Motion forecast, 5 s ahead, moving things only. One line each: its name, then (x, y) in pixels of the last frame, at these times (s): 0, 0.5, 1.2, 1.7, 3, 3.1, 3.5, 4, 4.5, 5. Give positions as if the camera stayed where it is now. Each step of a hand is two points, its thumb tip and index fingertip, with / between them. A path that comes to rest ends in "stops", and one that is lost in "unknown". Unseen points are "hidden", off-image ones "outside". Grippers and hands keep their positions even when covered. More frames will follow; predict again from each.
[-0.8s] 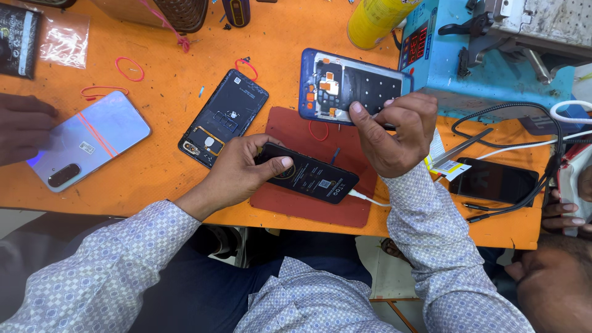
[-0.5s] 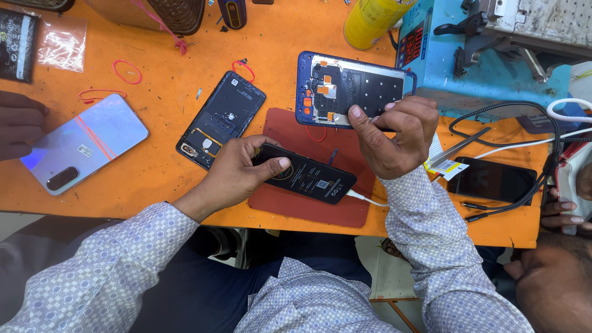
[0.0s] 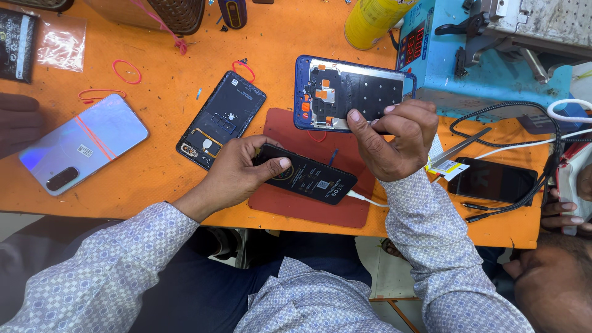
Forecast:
blue phone frame with exposed metal plate: (354, 95) (353, 91) (340, 95) stops
left hand: (288, 163)/(286, 162) (289, 164)/(286, 163) (288, 163)/(286, 162) (288, 163)/(286, 161) (288, 163)/(287, 161) (288, 163)/(287, 161) (288, 163)/(285, 162) (291, 168)/(288, 163) (282, 194)/(287, 183) (277, 205)/(284, 185)
right hand: (355, 119)/(347, 117) (357, 109)/(348, 106) (345, 118)/(341, 98) (339, 117)/(343, 98) (337, 113)/(343, 111) (337, 113)/(342, 111) (326, 133)/(327, 127) (320, 188)/(321, 175) (336, 195)/(329, 182) (333, 219)/(323, 187)

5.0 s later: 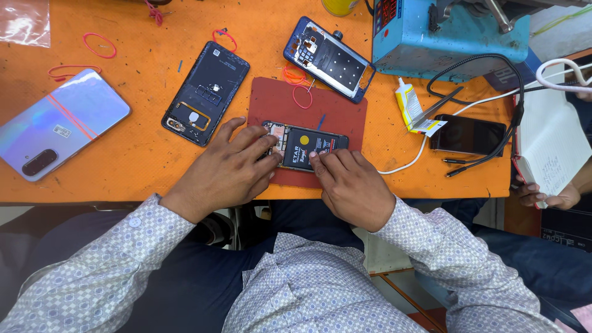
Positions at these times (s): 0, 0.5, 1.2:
blue phone frame with exposed metal plate: (330, 60) (327, 62) (302, 130)
black smartphone with exposed battery: (304, 149) (303, 153) (298, 160)
right hand: (327, 185)/(314, 154) (329, 97)/(339, 46) (311, 171)/(312, 114)

